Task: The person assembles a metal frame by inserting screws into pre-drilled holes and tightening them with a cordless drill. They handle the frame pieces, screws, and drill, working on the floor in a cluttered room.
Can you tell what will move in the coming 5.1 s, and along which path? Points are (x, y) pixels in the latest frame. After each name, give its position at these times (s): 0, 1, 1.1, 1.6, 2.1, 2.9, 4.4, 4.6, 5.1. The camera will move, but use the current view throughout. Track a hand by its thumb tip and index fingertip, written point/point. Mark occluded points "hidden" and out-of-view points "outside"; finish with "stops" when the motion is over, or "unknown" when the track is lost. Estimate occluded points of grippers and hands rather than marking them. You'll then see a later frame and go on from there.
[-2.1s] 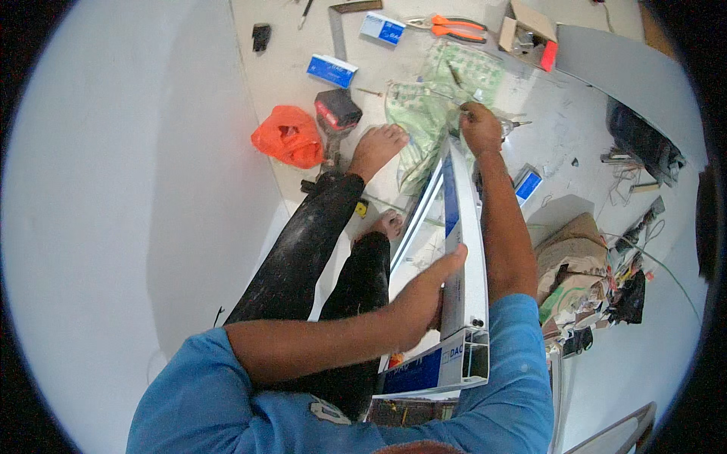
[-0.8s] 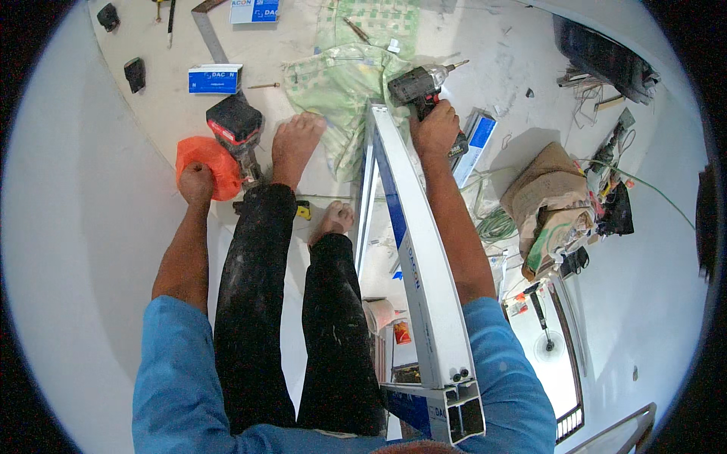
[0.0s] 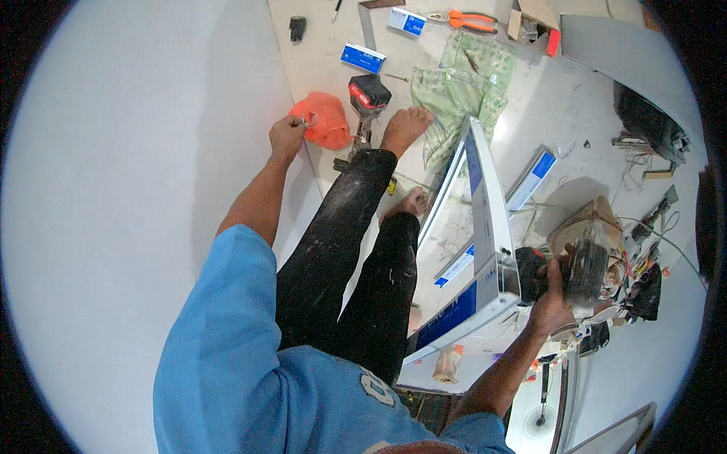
black and grey cordless drill: (574, 270) outside outside outside outside outside (442, 451) (441, 444) (441, 434)
small metal screw: (304, 121) (448, 347) (450, 354) (449, 341) (466, 295) (460, 278) (456, 298) (455, 301) (454, 315)
left hand: (306, 125)/(299, 130) (456, 355)/(461, 292) (457, 362)/(463, 296) (453, 350)/(462, 337) (469, 295)/(472, 294) (460, 268)/(467, 279) (453, 289)/(451, 296) (452, 298)/(451, 300) (457, 309)/(452, 321)
right hand: (551, 262)/(560, 251) (407, 433)/(431, 416) (404, 434)/(431, 420) (394, 450)/(448, 426) (412, 420)/(446, 398) (417, 404)/(464, 374) (407, 414)/(463, 380) (402, 416)/(462, 381) (399, 417)/(459, 386)

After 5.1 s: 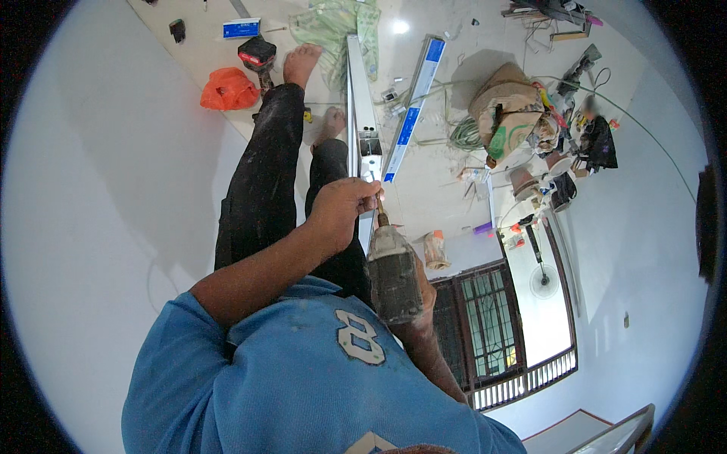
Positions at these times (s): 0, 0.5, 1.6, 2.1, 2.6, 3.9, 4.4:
black and grey cordless drill: (394, 275) (406, 296) (398, 289) (397, 269) (390, 268) (393, 261) (390, 257)
left hand: (376, 183)/(377, 194) (379, 193)/(375, 204) (380, 191)/(379, 205) (369, 92)/(385, 118) (371, 101)/(375, 115) stops
right hand: (372, 284)/(405, 241) (382, 292)/(404, 260) (375, 283)/(400, 250) (370, 276)/(394, 239) (369, 269)/(396, 229) (375, 258)/(400, 215) (378, 256)/(401, 209)

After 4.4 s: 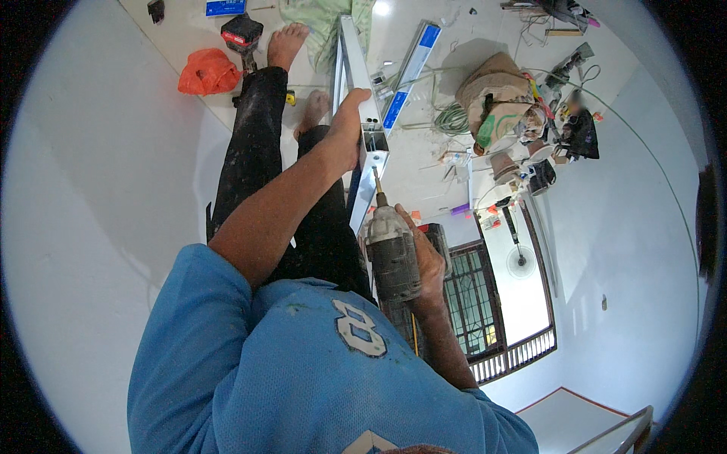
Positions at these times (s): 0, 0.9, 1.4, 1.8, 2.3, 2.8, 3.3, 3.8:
black and grey cordless drill: (393, 254) (407, 258) (388, 252) (387, 251) (402, 261) (374, 22) (391, 11) (450, 57)
left hand: (372, 91)/(373, 104) (367, 84)/(374, 113) (358, 83)/(369, 102) (363, 83)/(372, 102) (360, 85)/(367, 104) (346, 84)/(360, 111) (353, 82)/(370, 110) (372, 85)/(378, 102)
right hand: (380, 252)/(404, 205) (390, 255)/(413, 214) (374, 252)/(395, 212) (372, 256)/(397, 207) (395, 255)/(416, 208) (379, 40)/(391, 16) outside (426, 68)/(431, 54)

